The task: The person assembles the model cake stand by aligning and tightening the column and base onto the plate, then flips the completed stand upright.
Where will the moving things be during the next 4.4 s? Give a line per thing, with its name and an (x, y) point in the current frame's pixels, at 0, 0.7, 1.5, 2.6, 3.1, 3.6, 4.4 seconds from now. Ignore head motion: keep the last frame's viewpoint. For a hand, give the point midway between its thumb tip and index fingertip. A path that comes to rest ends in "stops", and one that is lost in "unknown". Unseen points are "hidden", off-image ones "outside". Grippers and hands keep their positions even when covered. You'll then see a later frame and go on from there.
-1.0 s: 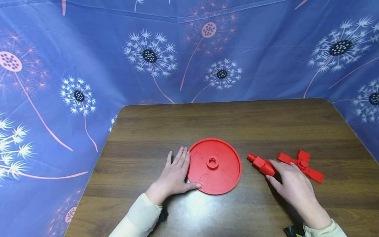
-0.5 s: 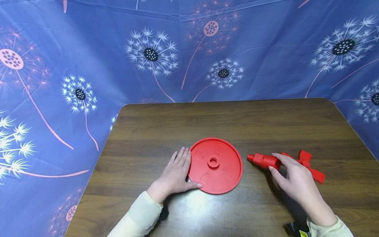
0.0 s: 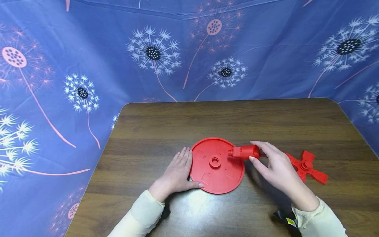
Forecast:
red threaded column: (245, 152) (220, 155) (215, 158) stops
right hand: (255, 152) (227, 152) (216, 154) (219, 153) (219, 156) (219, 157) (218, 153)

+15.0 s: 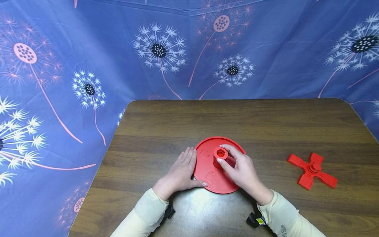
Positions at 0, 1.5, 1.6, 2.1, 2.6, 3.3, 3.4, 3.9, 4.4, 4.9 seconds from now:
red cross-shaped base: (313, 170) (313, 170) (312, 170) (308, 163) (291, 154) (251, 155) (245, 153) (228, 153) (222, 152) (220, 151)
right hand: (223, 155) (341, 185) (341, 185) (336, 172) (312, 150) (262, 142) (255, 141) (230, 143) (216, 146) (210, 151)

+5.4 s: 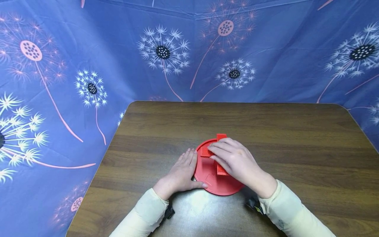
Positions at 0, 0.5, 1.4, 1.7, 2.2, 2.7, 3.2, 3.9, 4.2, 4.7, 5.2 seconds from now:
right hand: (214, 154) (238, 145) (242, 165) (233, 171) (227, 172) (250, 156) (247, 157) (232, 172) (228, 173) (242, 166) (247, 157)

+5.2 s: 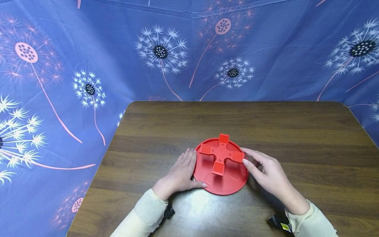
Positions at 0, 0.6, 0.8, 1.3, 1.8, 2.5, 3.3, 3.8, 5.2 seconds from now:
right hand: (247, 157) (236, 171) (231, 174) (228, 175) (244, 160) (246, 163) (235, 176) (235, 178) (247, 170)

